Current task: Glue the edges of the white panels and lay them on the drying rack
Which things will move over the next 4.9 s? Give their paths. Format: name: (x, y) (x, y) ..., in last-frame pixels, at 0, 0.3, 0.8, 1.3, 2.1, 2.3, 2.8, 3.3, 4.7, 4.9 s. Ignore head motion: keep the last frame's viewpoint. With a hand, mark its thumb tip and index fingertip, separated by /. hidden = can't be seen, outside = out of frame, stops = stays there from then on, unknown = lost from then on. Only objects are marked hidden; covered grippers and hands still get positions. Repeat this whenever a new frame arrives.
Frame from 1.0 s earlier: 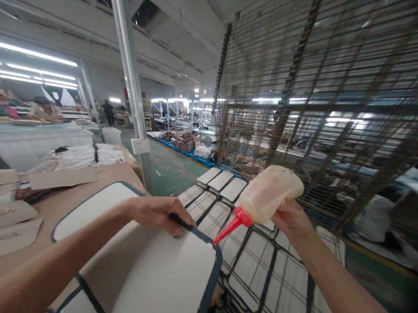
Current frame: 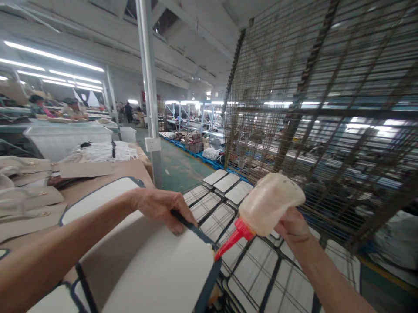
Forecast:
glue squeeze bottle with red nozzle: (269, 204) (273, 200) (265, 205) (262, 209) (264, 217) (264, 217) (266, 215) (263, 209) (254, 213) (257, 214)
white panel with dark blue edging: (152, 271) (148, 259) (141, 248) (143, 243) (143, 239) (143, 237) (152, 232) (166, 232) (177, 224) (178, 223)
left hand: (186, 241)/(199, 240) (183, 223)/(188, 230) (181, 210)/(185, 217) (179, 208)/(187, 213) (177, 205)/(183, 209) (175, 201)/(180, 207) (174, 195)/(182, 195) (175, 201)/(179, 197) (186, 182)/(183, 182) (187, 180)/(184, 181)
right hand: (275, 210)/(266, 180) (279, 208)/(275, 181) (269, 210)/(268, 183) (264, 215)/(262, 188) (266, 224)/(267, 199) (265, 223)/(268, 199) (262, 218)/(274, 200) (261, 210)/(275, 196) (254, 214)/(262, 197) (257, 216)/(264, 198)

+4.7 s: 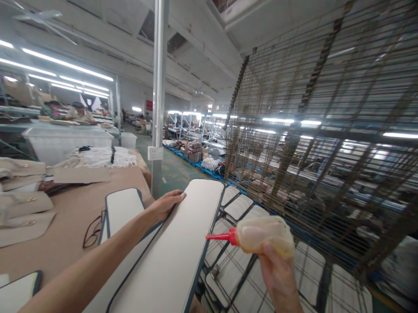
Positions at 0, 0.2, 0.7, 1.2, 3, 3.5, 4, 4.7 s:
glue squeeze bottle with red nozzle: (263, 236) (266, 237) (268, 241) (268, 249) (260, 266) (263, 234) (231, 238) (272, 253)
white panel with dark blue edging: (178, 243) (178, 241) (182, 238) (183, 233) (183, 216) (193, 213) (202, 209) (248, 226)
left hand: (189, 196)/(186, 195) (190, 194)/(187, 195) (192, 191)/(189, 191) (190, 189)/(187, 189) (167, 193)/(170, 192) unknown
right hand: (263, 237)/(269, 217) (267, 240)/(272, 218) (271, 245)/(274, 223) (271, 254)/(269, 228) (257, 272)/(271, 259) (268, 237)/(262, 231) (238, 237)/(235, 233) (282, 255)/(273, 248)

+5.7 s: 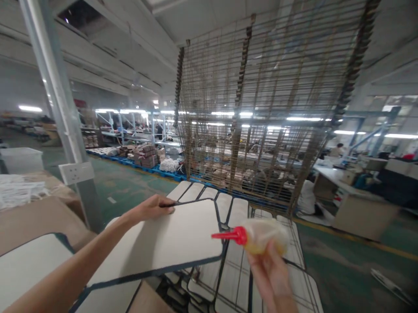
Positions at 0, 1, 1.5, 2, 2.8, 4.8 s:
glue squeeze bottle with red nozzle: (264, 237) (287, 217) (294, 227) (295, 236) (289, 231) (235, 241)
white panel with dark blue edging: (165, 240) (166, 253) (165, 251) (161, 249) (164, 254) hidden
left hand: (171, 198)/(171, 200) (178, 219)/(187, 212) (179, 215)/(185, 211) (178, 211)/(179, 211) (175, 215)/(181, 215) unknown
right hand: (270, 237)/(263, 228) (295, 224)/(286, 197) (301, 236)/(287, 203) (301, 243)/(287, 210) (287, 235)/(294, 218) (234, 243)/(239, 223)

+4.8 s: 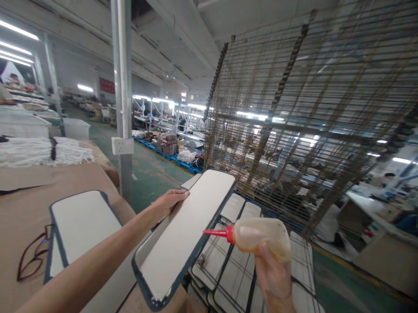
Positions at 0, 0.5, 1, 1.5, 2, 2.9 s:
glue squeeze bottle with red nozzle: (260, 237) (253, 244) (262, 225) (262, 214) (252, 232) (291, 265)
white panel with dark blue edging: hidden (189, 219) (189, 217) (192, 237) (196, 231) (238, 233)
right hand: (260, 238)/(265, 223) (251, 246)/(258, 226) (261, 228)/(267, 213) (262, 216)/(271, 207) (248, 237)/(260, 223) (302, 267)/(302, 246)

